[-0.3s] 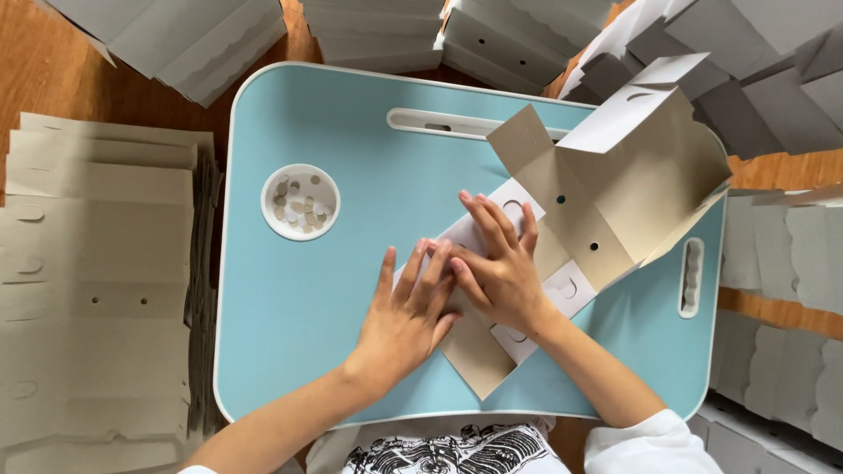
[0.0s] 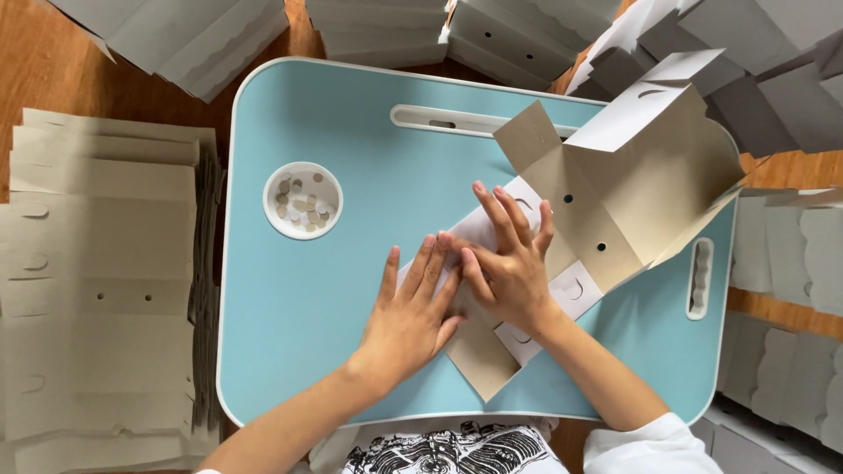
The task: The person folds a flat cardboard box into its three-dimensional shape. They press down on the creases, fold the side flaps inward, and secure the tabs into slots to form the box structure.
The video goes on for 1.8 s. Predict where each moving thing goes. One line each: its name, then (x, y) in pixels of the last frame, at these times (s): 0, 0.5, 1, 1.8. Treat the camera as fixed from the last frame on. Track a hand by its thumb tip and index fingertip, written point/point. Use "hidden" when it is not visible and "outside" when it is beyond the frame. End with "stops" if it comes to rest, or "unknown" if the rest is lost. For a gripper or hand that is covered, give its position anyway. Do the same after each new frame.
white and brown cardboard box blank: (586, 225) (591, 226) (591, 224) (465, 245)
left hand: (465, 318)/(462, 262) (470, 321)/(468, 261) (470, 323)/(465, 259) (385, 184)/(341, 130)
right hand: (463, 251)/(442, 241) (510, 216)/(486, 207) (540, 190)/(524, 171) (378, 274)/(409, 240)

